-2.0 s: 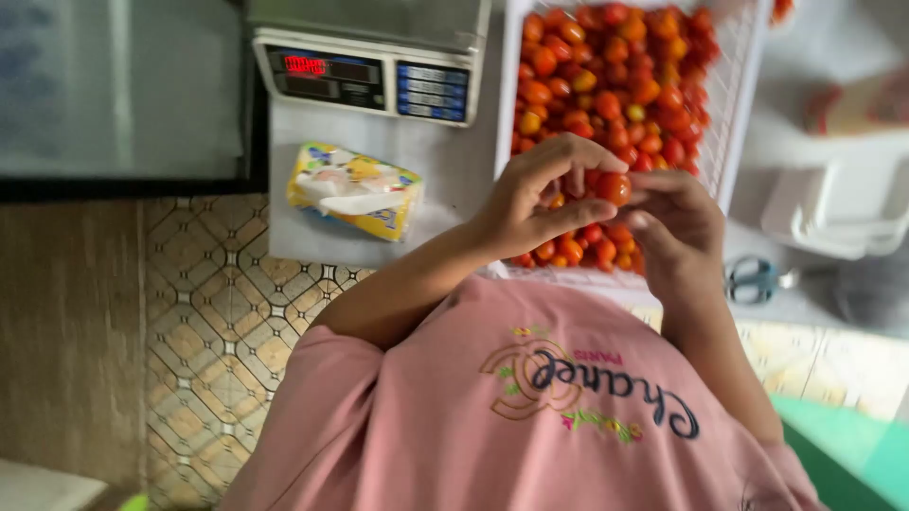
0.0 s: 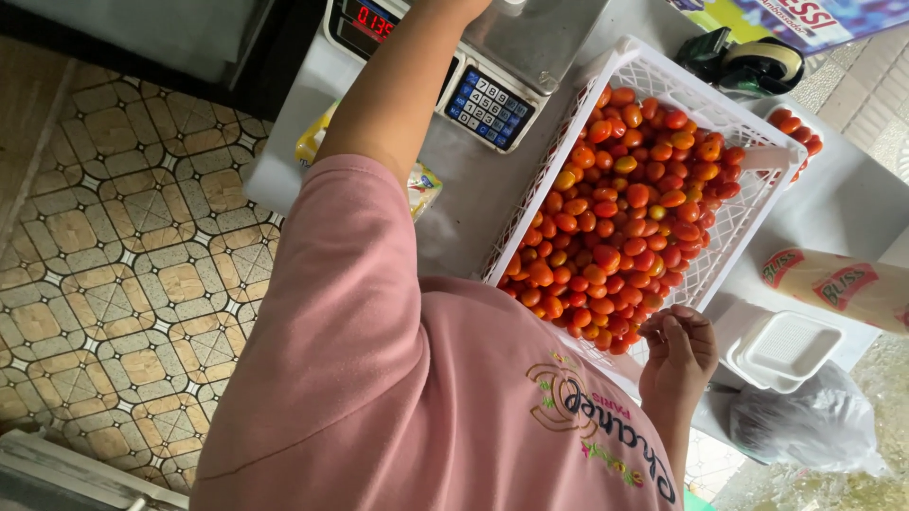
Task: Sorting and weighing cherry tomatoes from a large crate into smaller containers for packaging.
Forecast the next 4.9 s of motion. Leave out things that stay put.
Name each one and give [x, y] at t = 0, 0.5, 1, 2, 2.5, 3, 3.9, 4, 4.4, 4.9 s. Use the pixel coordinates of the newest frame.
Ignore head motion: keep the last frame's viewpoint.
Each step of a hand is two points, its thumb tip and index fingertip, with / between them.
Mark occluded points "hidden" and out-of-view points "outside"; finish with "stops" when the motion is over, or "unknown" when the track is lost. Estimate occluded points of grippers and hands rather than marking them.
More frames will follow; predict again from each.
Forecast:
red cherry tomato: hidden hidden hidden hidden hidden hidden [650, 314] [653, 315] [658, 329] [666, 343]
right hand: [670, 321]/[676, 312] [666, 316]/[672, 306] [648, 305]/[651, 298] [578, 234]/[575, 221] [651, 233]/[659, 220] [644, 251]/[656, 235] [669, 315]/[643, 322] [678, 319]/[648, 320] [636, 338]/[667, 313] [648, 356]/[673, 322]

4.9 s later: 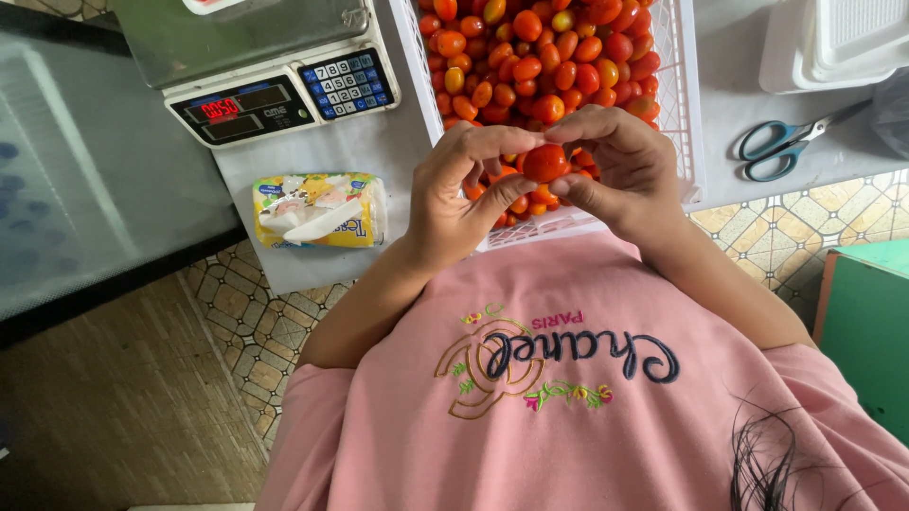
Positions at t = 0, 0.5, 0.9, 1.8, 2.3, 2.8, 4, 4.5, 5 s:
left hand: [538, 177]/[530, 134] [445, 116]/[444, 111] [439, 127]/[439, 118] [518, 172]/[519, 142] [525, 187]/[506, 133] [526, 190]/[511, 145] outside unknown
right hand: [551, 187]/[554, 133] [616, 72]/[616, 60] [513, 143]/[524, 150] [531, 172]/[540, 129] [526, 181]/[527, 146] [529, 189]/[538, 145] [544, 131]/[530, 121] [577, 138]/[567, 127] [543, 136]/[539, 122]

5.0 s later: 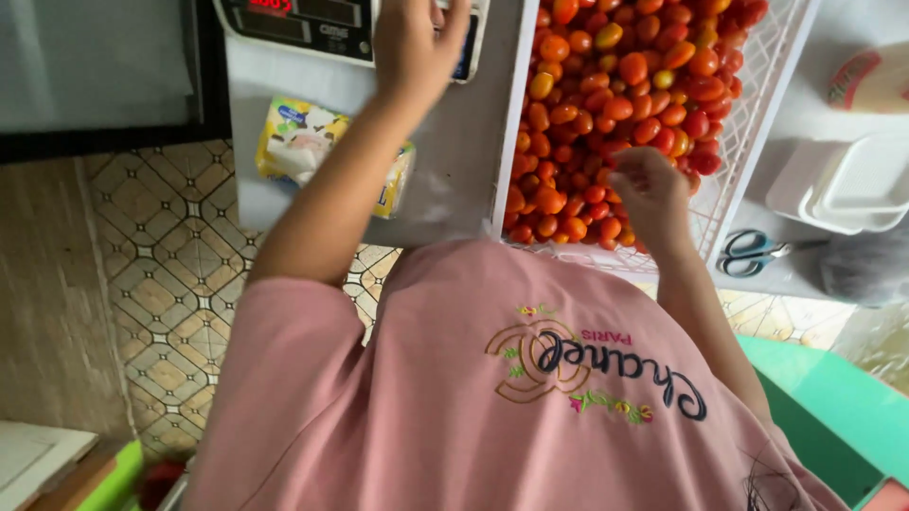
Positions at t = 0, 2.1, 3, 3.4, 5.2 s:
red-orange cherry tomato: hidden [614, 155] [652, 197] [646, 198] hidden
right hand: [611, 176]/[613, 162] [604, 169]/[627, 145] [652, 215]/[668, 195] [660, 196]/[661, 210] [682, 170]/[683, 152]

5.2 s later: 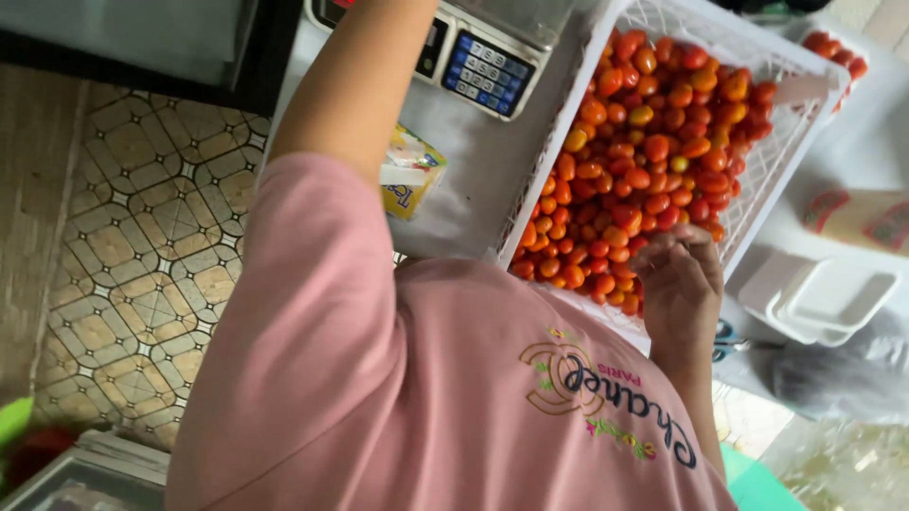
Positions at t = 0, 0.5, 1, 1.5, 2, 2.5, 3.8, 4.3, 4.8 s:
oval red-orange cherry tomato: hidden hidden hidden [606, 209] [655, 253] [654, 261] [657, 270] [655, 271] hidden
right hand: [678, 248]/[682, 234] [669, 255]/[674, 246] [568, 193]/[575, 181] [619, 217]/[615, 196] [666, 267]/[660, 239] [647, 278]/[663, 243] [657, 284]/[661, 253] [645, 287]/[662, 258] [670, 275]/[667, 263]

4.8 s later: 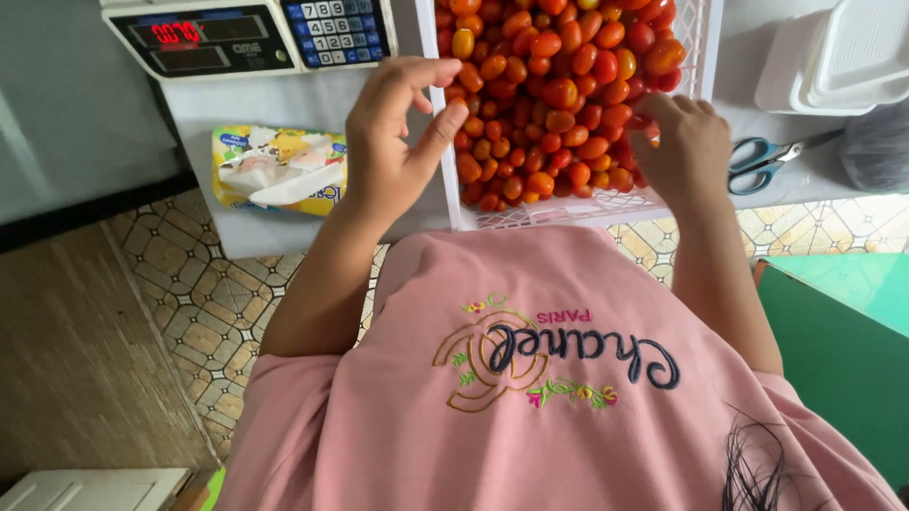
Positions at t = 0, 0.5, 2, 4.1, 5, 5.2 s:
large orange cherry tomato: hidden hidden hidden hidden [494, 122] [529, 111]
left hand: [460, 104]/[457, 76] [435, 105]/[436, 90] [519, 149]/[516, 104] unknown
right hand: [639, 125]/[629, 115] [483, 139]/[487, 129] [564, 116]/[524, 126] [568, 136]/[558, 125] [501, 139]/[497, 117] [550, 116]/[524, 122]

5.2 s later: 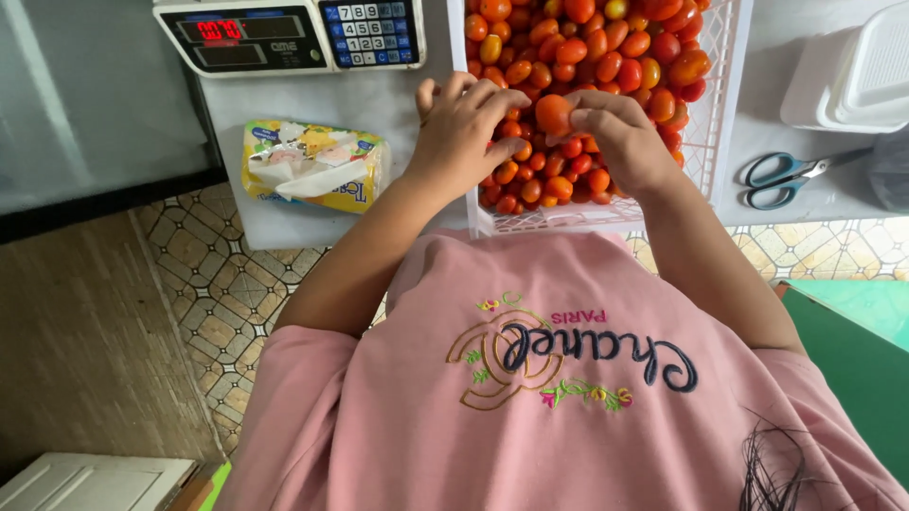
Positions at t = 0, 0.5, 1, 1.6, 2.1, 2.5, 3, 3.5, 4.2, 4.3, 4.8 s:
large orange cherry tomato: [554, 115] [569, 127] [563, 129] [566, 128] [604, 106] [659, 110] hidden hidden hidden hidden hidden
orange cherry tomato with yellowish top: hidden hidden hidden hidden hidden hidden hidden hidden [570, 167] [567, 164] [587, 143]
left hand: [522, 141]/[520, 104] [542, 121]/[557, 93] [567, 155]/[570, 103] [558, 162]/[559, 102] [548, 142]/[548, 103] [473, 126]/[481, 140] [542, 136]/[556, 110] [513, 51]/[510, 6] [567, 187]/[565, 128] [566, 188]/[563, 130] [574, 179]/[573, 103]
right hand: [575, 120]/[549, 125] [593, 113]/[557, 145] [572, 156]/[570, 119] [577, 153]/[590, 113] [608, 130]/[615, 95] [660, 125]/[665, 98] [548, 174]/[549, 176] [533, 182]/[539, 182] [573, 188]/[603, 141] [585, 184]/[605, 135] [598, 164]/[603, 125]

